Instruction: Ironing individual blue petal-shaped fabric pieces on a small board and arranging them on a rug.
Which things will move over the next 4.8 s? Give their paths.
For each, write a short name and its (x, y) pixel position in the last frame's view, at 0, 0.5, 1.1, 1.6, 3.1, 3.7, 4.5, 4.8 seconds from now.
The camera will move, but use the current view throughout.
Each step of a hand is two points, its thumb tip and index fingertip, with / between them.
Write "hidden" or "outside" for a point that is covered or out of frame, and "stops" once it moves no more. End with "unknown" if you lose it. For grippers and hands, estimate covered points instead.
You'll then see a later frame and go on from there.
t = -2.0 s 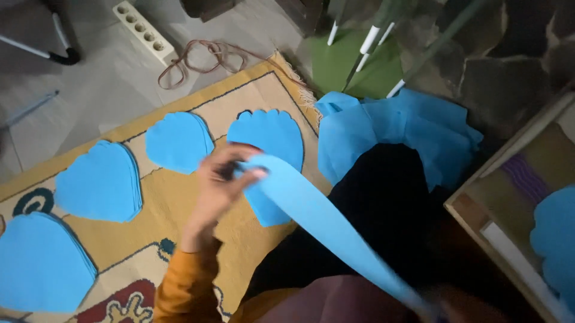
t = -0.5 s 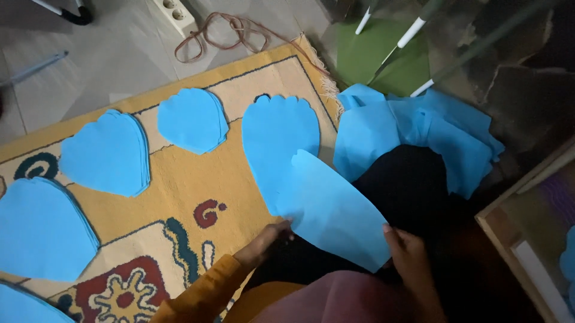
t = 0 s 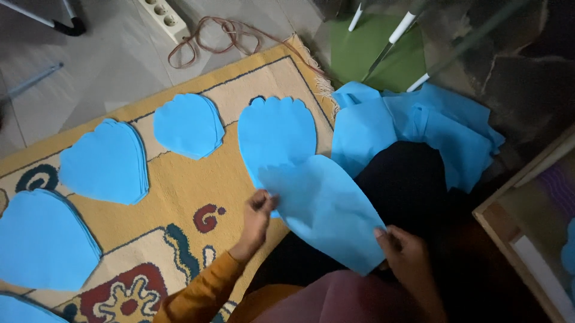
blue scalloped fabric petal: (323, 211) (286, 145) (282, 147) (282, 149) (308, 154) (272, 178) (283, 151) (283, 151)
left hand: (276, 198)/(274, 207) (243, 128)/(239, 139) (244, 137)/(245, 140) (251, 135)/(252, 138) (265, 148)/(276, 143) (241, 153)/(234, 145) (249, 136)/(251, 118) (252, 135)/(255, 116)
right hand: (378, 234)/(376, 245) (313, 201)/(318, 209) (295, 199)/(306, 206) (294, 204)/(302, 215) (305, 171)/(299, 166) (304, 169)/(313, 158) (317, 150)/(318, 151) (316, 152)/(320, 149)

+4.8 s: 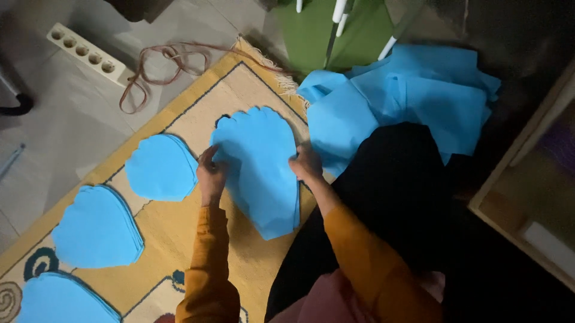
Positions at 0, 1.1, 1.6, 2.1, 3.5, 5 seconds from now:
blue scalloped fabric petal: (258, 169) (277, 165) (284, 169) (284, 166) (283, 165) outside
left hand: (220, 164)/(217, 144) (227, 163)/(223, 144) (250, 159)/(258, 148) (233, 151)/(237, 133) (230, 154)/(228, 137) (304, 138)/(300, 119)
right hand: (293, 159)/(297, 152) (297, 157)/(301, 150) (300, 158)/(301, 149) (300, 159)/(299, 152) (303, 157)/(304, 147) (346, 266)/(339, 249)

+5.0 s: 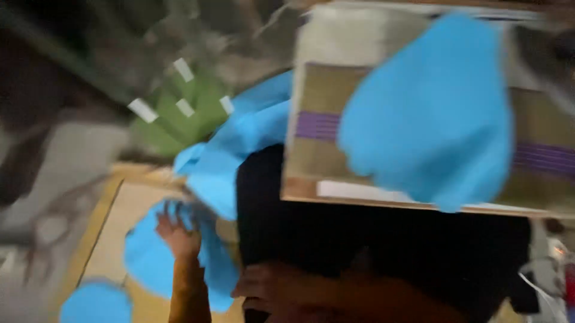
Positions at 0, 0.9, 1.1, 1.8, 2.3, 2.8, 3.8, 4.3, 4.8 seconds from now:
dark-handled electric iron: (546, 67) (546, 67) (546, 67) (572, 93) (566, 96) (465, 168) (392, 153) (444, 192) (438, 142)
left hand: (195, 216)/(180, 205) (521, 203)/(550, 164) (533, 201)/(551, 170) (534, 225)/(560, 187) (483, 215)/(487, 186) (435, 222)/(442, 203) (362, 210)/(364, 199) (372, 195)/(371, 181) (468, 207)/(459, 165)
right hand: (250, 307)/(237, 296) outside outside outside outside (536, 147)/(554, 119) (431, 135)/(461, 116) (498, 180)/(524, 156) (478, 117)/(517, 98)

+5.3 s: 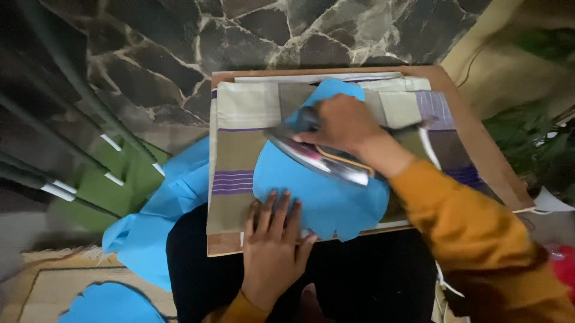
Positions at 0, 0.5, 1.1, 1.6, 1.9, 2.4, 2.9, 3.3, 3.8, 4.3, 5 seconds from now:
dark-handled electric iron: (325, 147) (327, 129) (375, 143) (372, 101) (386, 140) (314, 139) (357, 187) (295, 171) (354, 210) (343, 143) (375, 145)
left hand: (316, 234)/(298, 203) (326, 209)/(308, 176) (323, 209)/(305, 175) (325, 210)/(308, 174) (318, 204)/(302, 171) (269, 206)/(255, 176) (248, 221)/(231, 191) (240, 227)/(227, 198) (266, 217)/(264, 194) (345, 232)/(326, 197) (342, 234)/(325, 195)
right hand: (300, 140)/(324, 123) (303, 114)/(333, 101) (355, 126)/(383, 112) (353, 83)/(378, 71) (363, 126)/(388, 115) (290, 135)/(306, 116) (339, 184)/(349, 157) (270, 171)/(287, 147) (340, 211)/(347, 190) (315, 130)/(339, 112) (352, 128)/(378, 116)

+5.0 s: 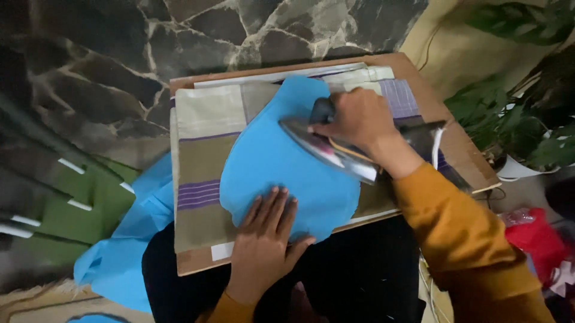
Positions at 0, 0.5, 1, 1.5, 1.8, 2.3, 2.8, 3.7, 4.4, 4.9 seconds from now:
blue scalloped fabric petal: (291, 164) (291, 164) (291, 164) (291, 164) (291, 158) (284, 178) (264, 182) (204, 181) (300, 173) (299, 186)
dark-handled electric iron: (336, 144) (336, 113) (346, 107) (389, 120) (390, 120) (426, 135) (426, 135) (426, 135) (398, 124) (406, 98)
left hand: (314, 238)/(293, 200) (315, 238)/(295, 203) (318, 247)/(292, 202) (323, 239)/(316, 221) (310, 226)/(313, 219) (244, 181)/(241, 180) (193, 202)/(192, 203) outside/(12, 166) (219, 135)/(215, 134) (248, 235)/(239, 209)
right hand: (315, 128)/(339, 112) (313, 97)/(344, 83) (329, 89)/(350, 72) (370, 97)/(392, 77) (372, 97)/(400, 85) (336, 127)/(313, 89) (301, 97)/(292, 95) (401, 102)/(390, 55) (398, 111)/(412, 82) (398, 72)/(418, 55)

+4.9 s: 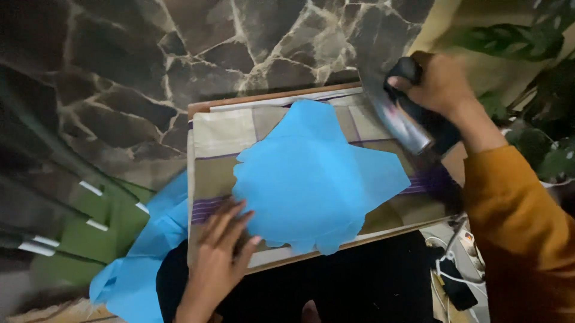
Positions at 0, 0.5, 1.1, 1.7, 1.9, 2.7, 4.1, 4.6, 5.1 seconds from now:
dark-handled electric iron: (404, 109) (338, 191) (316, 157) (330, 230) (353, 181) (243, 210) (266, 186) (306, 174) (324, 149)
left hand: (260, 238)/(252, 214) (282, 257)/(273, 233) (273, 260)/(269, 234) (248, 245)/(249, 241) (243, 247)/(245, 243) (180, 302)/(181, 274) (267, 257)/(257, 248) (283, 259)/(261, 216) (284, 253)/(263, 214)
right hand: (395, 86)/(413, 70) (316, 186)/(333, 162) (293, 154)/(300, 131) (328, 238)/(329, 216) (338, 187)/(343, 161) (218, 211)/(238, 187) (242, 186)/(258, 168) (284, 165)/(303, 145) (305, 146)/(314, 122)

